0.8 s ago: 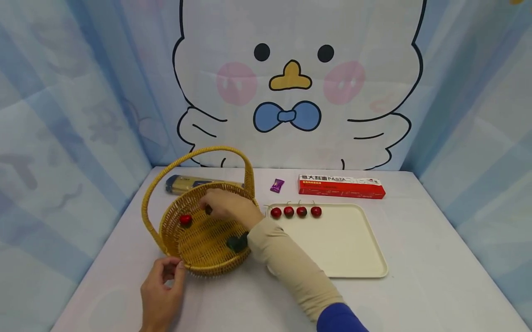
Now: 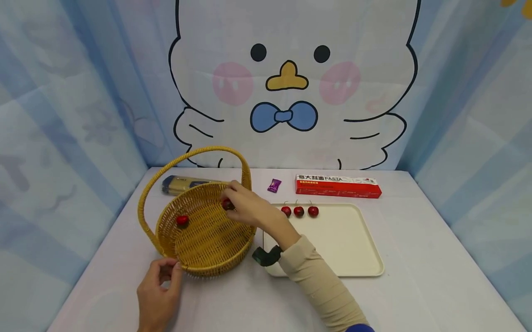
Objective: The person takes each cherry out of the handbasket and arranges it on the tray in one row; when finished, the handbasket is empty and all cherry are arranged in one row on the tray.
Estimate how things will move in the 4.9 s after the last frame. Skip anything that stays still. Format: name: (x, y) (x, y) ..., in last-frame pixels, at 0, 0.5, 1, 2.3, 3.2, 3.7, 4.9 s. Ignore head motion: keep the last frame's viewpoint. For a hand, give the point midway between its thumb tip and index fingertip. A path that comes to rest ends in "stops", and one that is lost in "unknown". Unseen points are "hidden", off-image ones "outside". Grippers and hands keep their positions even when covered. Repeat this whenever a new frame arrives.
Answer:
dark red cherry: (228, 204) (256, 200) (282, 202) (326, 206) (328, 210) stops
right hand: (227, 206) (254, 203) (280, 205) (324, 204) (328, 207) (325, 201) (272, 188)

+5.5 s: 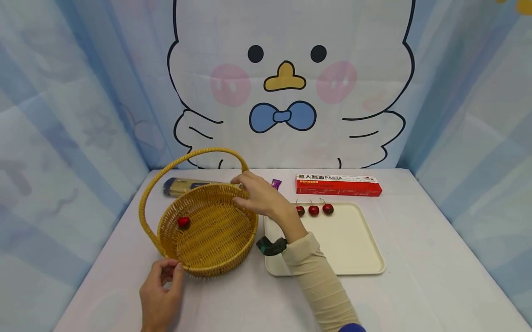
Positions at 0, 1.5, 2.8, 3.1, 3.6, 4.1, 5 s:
red cherry: (184, 222) (182, 222) (196, 210) (210, 206) (241, 205) (271, 208) (320, 204)
right hand: (235, 191) (185, 220) (197, 218) (208, 211) (240, 210) (269, 213) (317, 204)

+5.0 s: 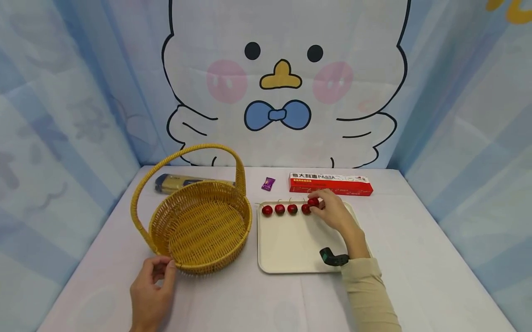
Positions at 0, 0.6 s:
red cherry: (313, 203) (331, 203)
right hand: (311, 203) (329, 201)

